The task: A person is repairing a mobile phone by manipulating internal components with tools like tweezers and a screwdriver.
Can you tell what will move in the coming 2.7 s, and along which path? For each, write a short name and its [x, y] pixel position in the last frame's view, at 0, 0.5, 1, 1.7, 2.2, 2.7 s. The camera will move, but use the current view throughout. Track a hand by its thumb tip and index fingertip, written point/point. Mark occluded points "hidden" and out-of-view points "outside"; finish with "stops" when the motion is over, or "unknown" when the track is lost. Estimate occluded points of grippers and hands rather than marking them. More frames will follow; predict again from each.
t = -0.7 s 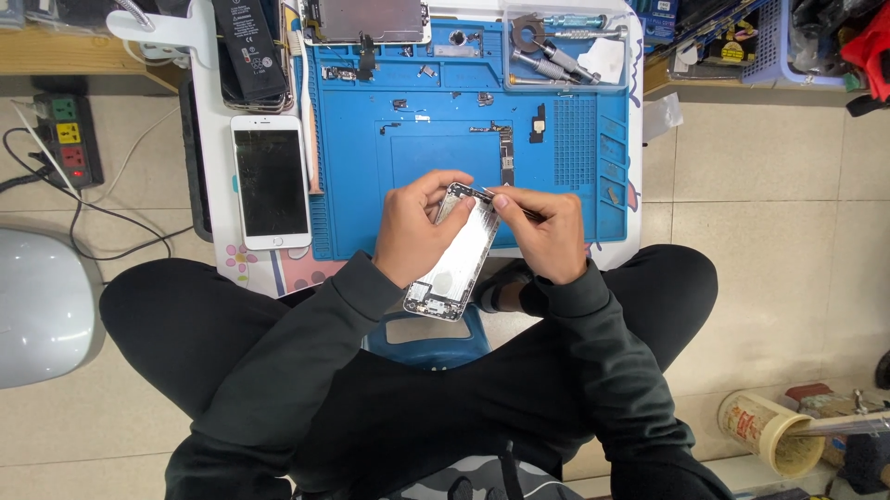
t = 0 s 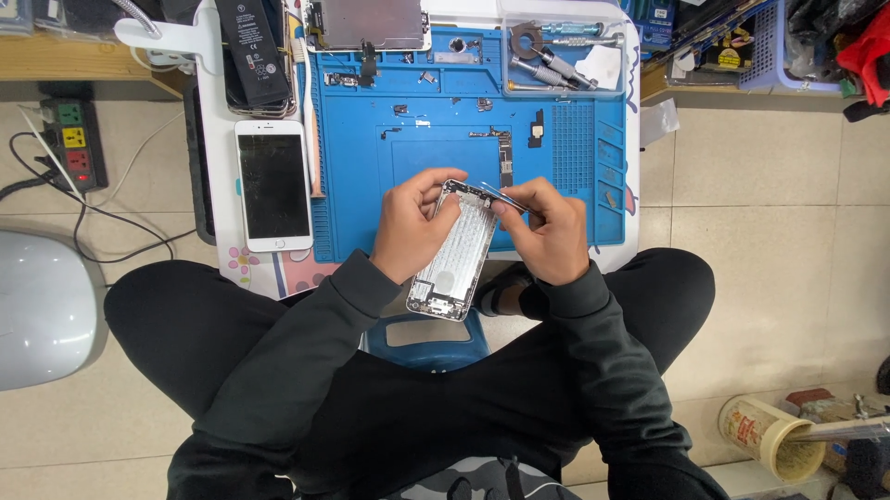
silver phone back housing: [453, 253] [451, 251] [436, 235] [439, 216] [440, 227] [461, 262]
metal tweezers: [503, 199] [492, 198] [498, 165] [432, 70] [500, 136] [580, 275]
left hand: [449, 202]/[465, 179] [451, 199]/[465, 176] [427, 185]/[440, 161] [424, 165]/[436, 142] [440, 170]/[438, 149] [469, 200]/[467, 181]
right hand: [499, 202]/[501, 195] [496, 199]/[490, 188] [490, 166]/[486, 161] [429, 70]/[426, 65] [497, 136]/[487, 129] [581, 270]/[562, 263]

